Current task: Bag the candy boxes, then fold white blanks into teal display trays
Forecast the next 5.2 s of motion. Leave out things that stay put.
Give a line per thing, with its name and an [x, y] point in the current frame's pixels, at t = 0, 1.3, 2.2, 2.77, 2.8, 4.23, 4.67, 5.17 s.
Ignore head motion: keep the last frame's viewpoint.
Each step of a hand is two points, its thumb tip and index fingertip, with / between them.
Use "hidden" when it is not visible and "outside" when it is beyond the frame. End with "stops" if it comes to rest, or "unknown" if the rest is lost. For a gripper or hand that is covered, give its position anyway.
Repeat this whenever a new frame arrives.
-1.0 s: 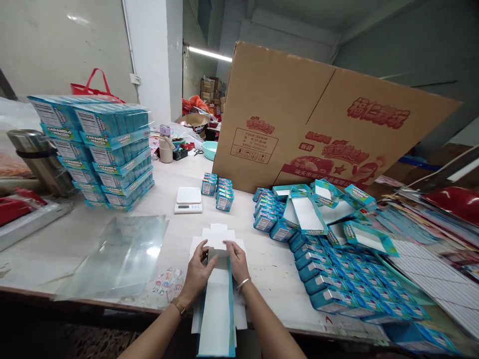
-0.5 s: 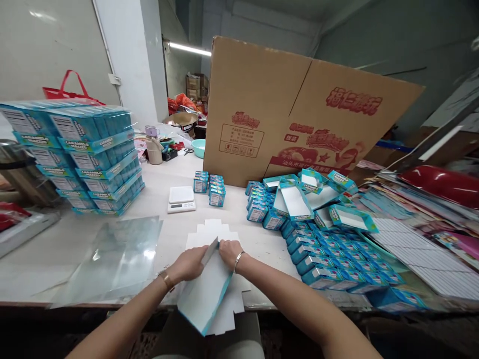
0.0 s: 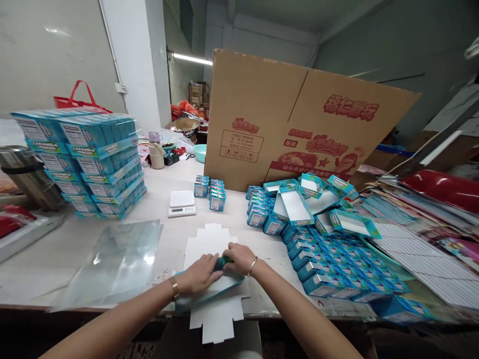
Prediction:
teal display tray: [210, 282] [348, 186] stops
white and teal tray blank: [216, 309] [216, 309] [213, 283] [210, 291] [209, 292] [207, 293] [204, 279] [208, 275]
left hand: [214, 274]/[218, 260] [206, 262]/[191, 245] [203, 234]/[209, 238] [206, 232]/[212, 232] [206, 232]/[212, 233] [207, 233]/[211, 234] [206, 265]/[208, 259] [202, 266]/[206, 259]
right hand: [226, 266]/[226, 256] [229, 253]/[241, 243] [239, 244]/[237, 243] [218, 246]/[219, 246] [218, 247]/[218, 244] [217, 252]/[209, 245] [235, 262]/[240, 266] [225, 257]/[222, 255]

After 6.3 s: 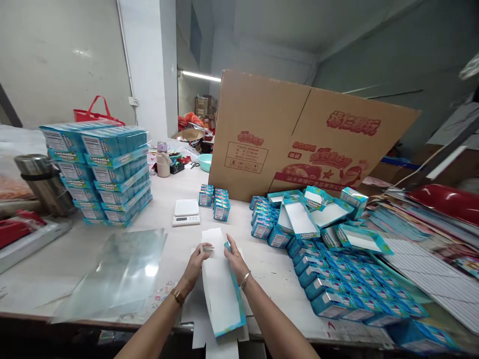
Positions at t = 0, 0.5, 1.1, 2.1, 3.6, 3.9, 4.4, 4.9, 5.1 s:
white and teal tray blank: [222, 284] [221, 303] [210, 310] [201, 300] [366, 278] stops
white and teal tray blank: [196, 311] [196, 311] [196, 311] [196, 311] [196, 311] [196, 311] [233, 286] [219, 293] [223, 301]
left hand: [208, 253]/[212, 245] [218, 252]/[217, 244] [218, 254]/[218, 249] [200, 279]/[208, 277] unknown
right hand: [225, 248]/[225, 237] [235, 247]/[230, 249] [224, 270]/[220, 264] [228, 266]/[231, 270] [320, 272]/[335, 265] [235, 262]/[249, 254] [258, 256]/[255, 239] [256, 257]/[243, 246] [241, 250]/[235, 248]

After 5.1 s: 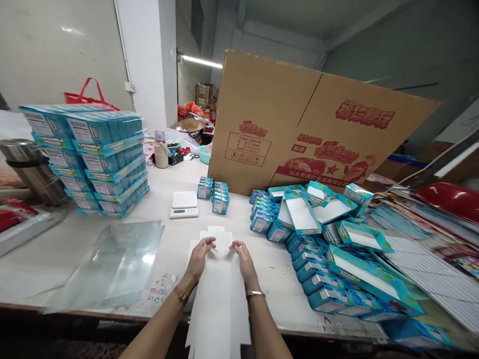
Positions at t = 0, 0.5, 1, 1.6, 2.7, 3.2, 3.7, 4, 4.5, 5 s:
white and teal tray blank: [219, 299] [216, 304] [218, 310] [198, 295] [207, 288] [216, 272] [217, 288] [216, 298] [214, 301] [206, 305]
left hand: [208, 245]/[211, 239] [210, 241]/[215, 238] [211, 240]/[213, 236] [205, 273]/[210, 263] [196, 271]/[200, 273] [190, 257]/[184, 235] [200, 267]/[202, 240] [205, 265]/[205, 248] [207, 262]/[208, 245] [208, 261]/[212, 245]
right hand: [239, 246]/[233, 244] [226, 242]/[224, 247] [220, 254]/[218, 253] [236, 265]/[236, 263] [224, 272]/[221, 270] [241, 275]/[231, 265] [222, 263]/[226, 241] [222, 248]/[220, 249] [223, 245]/[218, 248] [217, 259]/[216, 255]

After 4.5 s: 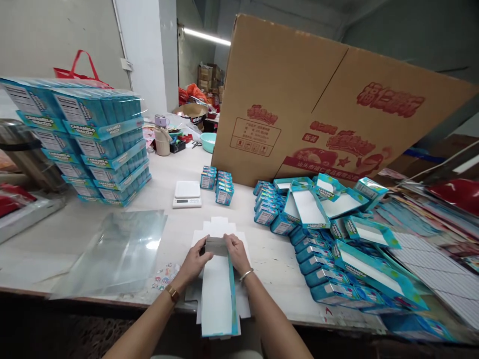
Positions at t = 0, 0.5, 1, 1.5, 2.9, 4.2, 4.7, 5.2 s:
white and teal tray blank: [219, 289] [209, 292] [203, 289] [193, 283] [200, 261] [278, 252] stops
white and teal tray blank: [196, 291] [196, 291] [196, 291] [196, 291] [196, 291] [223, 280] [216, 285] [223, 278]
left hand: [212, 252]/[213, 235] [213, 251]/[217, 235] [217, 252]/[219, 237] [190, 271]/[203, 259] [183, 264]/[194, 252] [203, 241]/[205, 235] [197, 244]/[199, 235] [206, 242]/[198, 227]
right hand: [228, 236]/[222, 238] [221, 249]/[220, 245] [225, 252]/[224, 247] [231, 259]/[234, 267] [246, 258]/[244, 250] [248, 241]/[244, 228] [249, 238]/[246, 233] [244, 237]/[244, 236]

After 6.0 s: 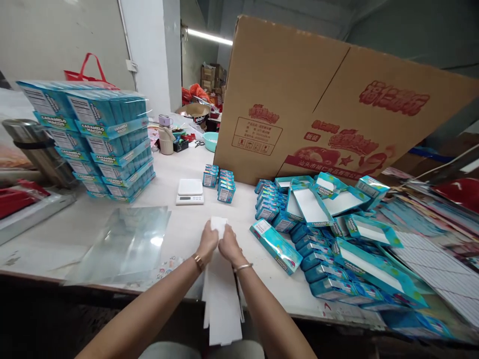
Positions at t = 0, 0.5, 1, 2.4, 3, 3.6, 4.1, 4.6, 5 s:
white and teal tray blank: [222, 284] [227, 288] [227, 281] [220, 281] [217, 283] [215, 290] [207, 267] [204, 269] [216, 273]
stack of white tray blanks: [223, 289] [228, 296] [230, 287] [224, 311] stops
left hand: [214, 229]/[212, 220] [226, 227]/[217, 224] unknown
right hand: [226, 240]/[227, 225] [239, 238]/[239, 223] [244, 238]/[246, 228] [231, 226]/[227, 232] [227, 240]/[225, 238] [230, 242]/[229, 243] [232, 241]/[232, 243] [227, 247]/[225, 247] [217, 255]/[211, 246]

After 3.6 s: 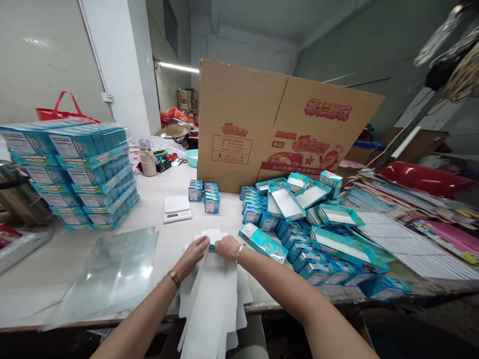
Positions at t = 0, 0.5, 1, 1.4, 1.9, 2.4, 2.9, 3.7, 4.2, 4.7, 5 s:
white and teal tray blank: [211, 299] [201, 277] [198, 280] [210, 281] [210, 269] [216, 286] [217, 292] [208, 279] [209, 272] [266, 179] [266, 179]
left hand: [210, 241]/[211, 237] [203, 262]/[216, 250] [189, 266]/[193, 266] [198, 257]/[201, 258] [196, 250]/[190, 230] [203, 248]/[198, 235] [208, 248]/[208, 239] [199, 270]/[205, 256] [189, 251]/[187, 239] [203, 265]/[187, 251] [202, 266]/[186, 251]
right hand: [220, 249]/[220, 250] [222, 247]/[222, 249] [218, 254]/[217, 255] [209, 263]/[203, 255] [211, 246]/[211, 224] [223, 236]/[218, 242] [217, 252]/[214, 248] [219, 258]/[219, 254] [228, 248]/[229, 249] [237, 251]/[242, 245] [236, 252]/[247, 244]

